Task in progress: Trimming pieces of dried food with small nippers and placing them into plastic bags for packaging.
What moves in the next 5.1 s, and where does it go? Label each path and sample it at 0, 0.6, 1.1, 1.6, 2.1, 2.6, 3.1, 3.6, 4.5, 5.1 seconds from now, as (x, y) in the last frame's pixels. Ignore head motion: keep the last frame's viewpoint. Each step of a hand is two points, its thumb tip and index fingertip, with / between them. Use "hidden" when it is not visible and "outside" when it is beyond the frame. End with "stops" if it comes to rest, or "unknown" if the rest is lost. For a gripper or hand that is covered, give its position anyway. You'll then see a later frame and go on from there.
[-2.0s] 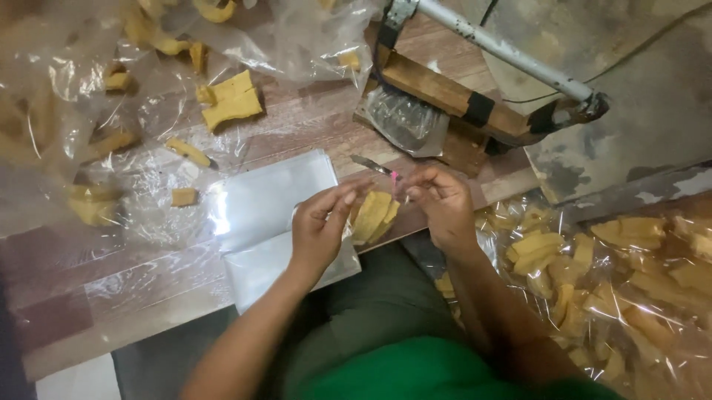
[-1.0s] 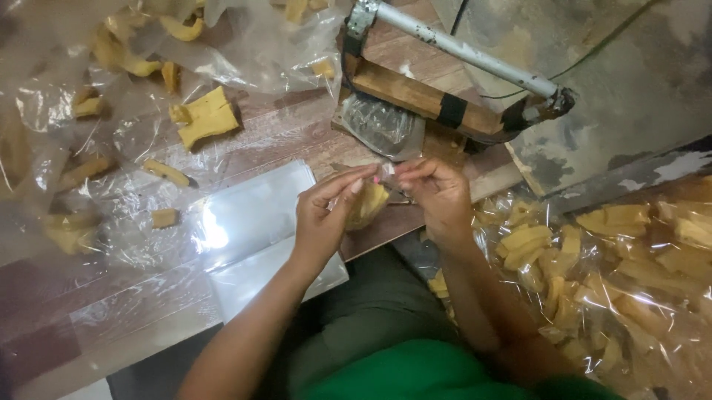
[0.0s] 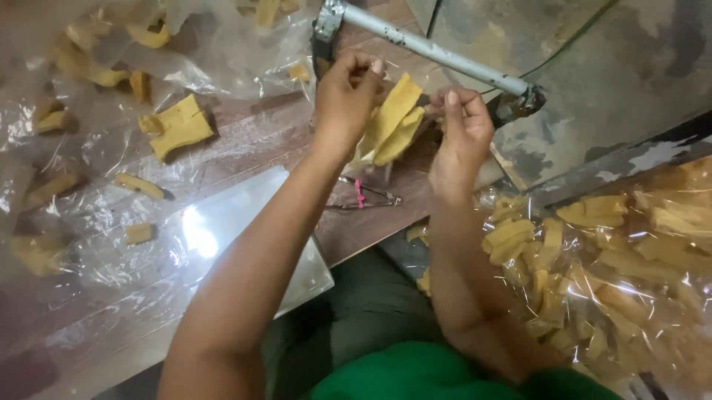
clear bag of yellow food strips: (392, 122) (394, 120) (356, 189) (328, 244) (348, 262) hidden hidden hidden hidden hidden
clear bag of yellow food strips: hidden hidden hidden hidden hidden hidden (677, 198) (462, 191) (379, 150) (398, 124)
left hand: (379, 70)/(380, 70) (380, 56)/(384, 61) (332, 168)/(333, 164) (340, 267)/(292, 203) (364, 283)/(341, 250) (388, 243)/(379, 204) (392, 257)/(385, 222) (396, 223)/(386, 195) (363, 120)/(353, 123) (382, 61)/(387, 69)
right hand: (447, 97)/(445, 94) (458, 88)/(453, 90) (380, 141)/(377, 150) (343, 270)/(355, 212) (362, 279)/(367, 242) (667, 216)/(702, 236) (683, 196)/(706, 200) (471, 243)/(475, 234) (421, 128)/(415, 129) (454, 92)/(451, 89)

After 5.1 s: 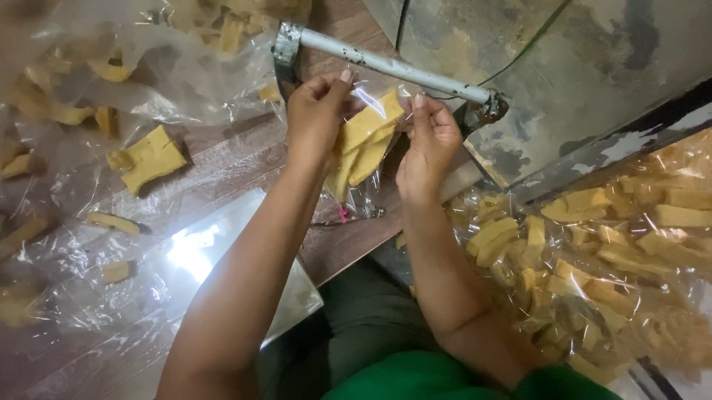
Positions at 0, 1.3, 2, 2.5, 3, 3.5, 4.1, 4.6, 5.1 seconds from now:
clear bag of yellow food strips: (367, 138) (364, 135) (364, 147) (354, 210) (328, 230) (351, 245) (340, 242) (352, 234) (344, 243)
left hand: (345, 78)/(351, 84) (339, 76)/(347, 81) (339, 95)/(343, 96) (332, 191)/(337, 191) (283, 222)/(278, 205) (352, 259)/(330, 249) (347, 241)/(326, 224) (361, 274)/(342, 233) (344, 279)/(326, 230)
right hand: (419, 103)/(417, 100) (413, 98)/(411, 95) (409, 109)/(407, 105) (380, 167)/(373, 184) (323, 266)/(379, 187) (365, 262)/(375, 223) (370, 250)/(371, 202) (389, 194)/(391, 184) (368, 199)/(364, 198)

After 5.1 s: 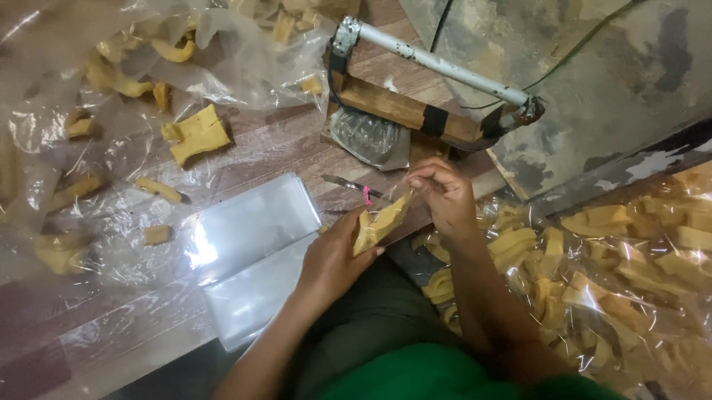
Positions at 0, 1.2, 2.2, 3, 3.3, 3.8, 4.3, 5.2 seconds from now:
clear bag of yellow food strips: (380, 221) (378, 220) (364, 208) (373, 121) (381, 107) (381, 104) (384, 101) (344, 181)
left hand: (378, 255)/(363, 208) (372, 252)/(360, 208) (348, 240)/(343, 205) (322, 92)/(317, 94) (330, 72)/(331, 67) (332, 68)/(332, 63) (337, 60)/(334, 57) (291, 158)/(287, 144)
right hand: (408, 180)/(403, 180) (396, 188)/(397, 188) (415, 165)/(416, 163) (446, 101)/(444, 109) (456, 96)/(454, 96) (457, 95)/(454, 93) (460, 96)/(457, 95) (412, 141)/(406, 149)

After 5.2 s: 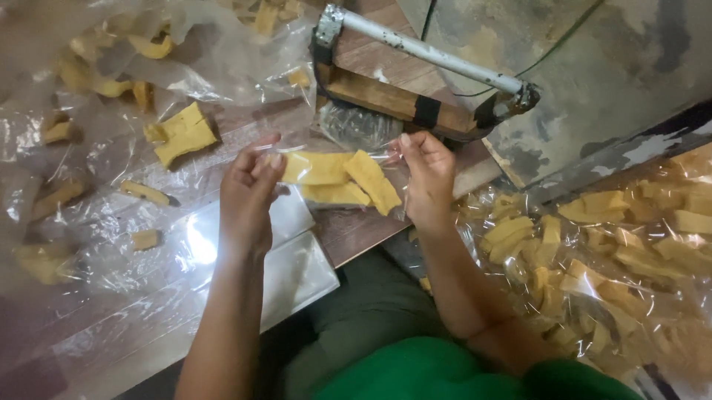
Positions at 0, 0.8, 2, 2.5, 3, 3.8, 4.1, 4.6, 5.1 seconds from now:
clear bag of yellow food strips: (337, 179) (280, 208) (332, 192) (344, 128) (364, 101) (368, 96) (368, 97) (356, 122) (334, 172)
left hand: (281, 157)/(277, 142) (212, 217)/(217, 207) (292, 218)/(291, 198) (284, 124)/(293, 117) (306, 84)/(315, 85) (312, 79)/(320, 84) (314, 79)/(322, 84) (300, 112)/(311, 115) (270, 174)/(282, 163)
right hand: (406, 136)/(400, 144) (352, 201)/(359, 171) (387, 156)/(390, 148) (414, 106)/(414, 104) (440, 85)/(440, 84) (446, 79)/(446, 79) (447, 79)/(447, 79) (437, 95)/(435, 98) (423, 131)/(405, 130)

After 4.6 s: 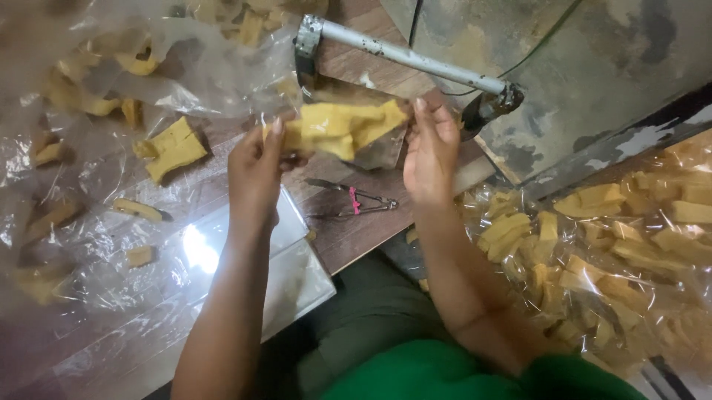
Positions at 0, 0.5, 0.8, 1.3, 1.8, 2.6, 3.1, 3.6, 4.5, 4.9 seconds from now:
clear bag of yellow food strips: (337, 128) (318, 179) (304, 180) (327, 250) (320, 251) (577, 200) hidden hidden hidden hidden
left hand: (279, 121)/(291, 123) (252, 185)/(265, 173) (244, 211)/(260, 195) (335, 248)/(298, 207) (332, 251)/(310, 228) (370, 251)/(373, 221) (347, 268)/(346, 244) (246, 283)/(236, 264) (236, 272)/(233, 266) (236, 271)/(233, 266)
right hand: (418, 96)/(416, 99) (405, 133)/(388, 133) (386, 179)/(382, 157) (332, 269)/(333, 206) (339, 266)/(338, 227) (587, 209)/(585, 217) (563, 212)/(606, 203) (269, 269)/(256, 249) (269, 252)/(263, 249) (267, 250)/(263, 247)

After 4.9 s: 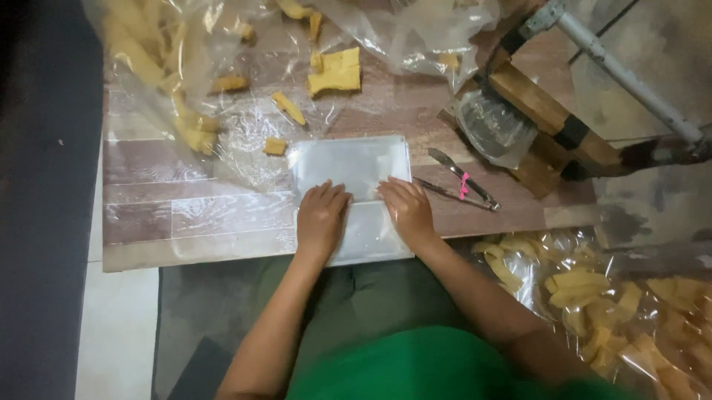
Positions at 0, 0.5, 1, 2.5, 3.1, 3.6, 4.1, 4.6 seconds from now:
metal tongs with pink band: (463, 186) (463, 186) (463, 186) (388, 112) (361, 112) (355, 116) (376, 113) (358, 129)
large flat yellow food piece: (335, 72) (335, 72) (335, 72) (335, 72) (308, 97) (312, 115) (321, 107) (311, 102)
empty clear plastic bag: (352, 170) (354, 178) (363, 214) (338, 178) stops
left hand: (349, 199)/(349, 193) (320, 187)/(323, 189) (365, 213)/(355, 220) (339, 204)/(343, 189) stops
right hand: (379, 194)/(376, 190) (410, 170)/(406, 171) (372, 222)/(381, 208) (396, 130)/(396, 100) (370, 121)/(367, 119) (358, 120)/(359, 123) (382, 109)/(378, 120) (364, 131)/(366, 137)

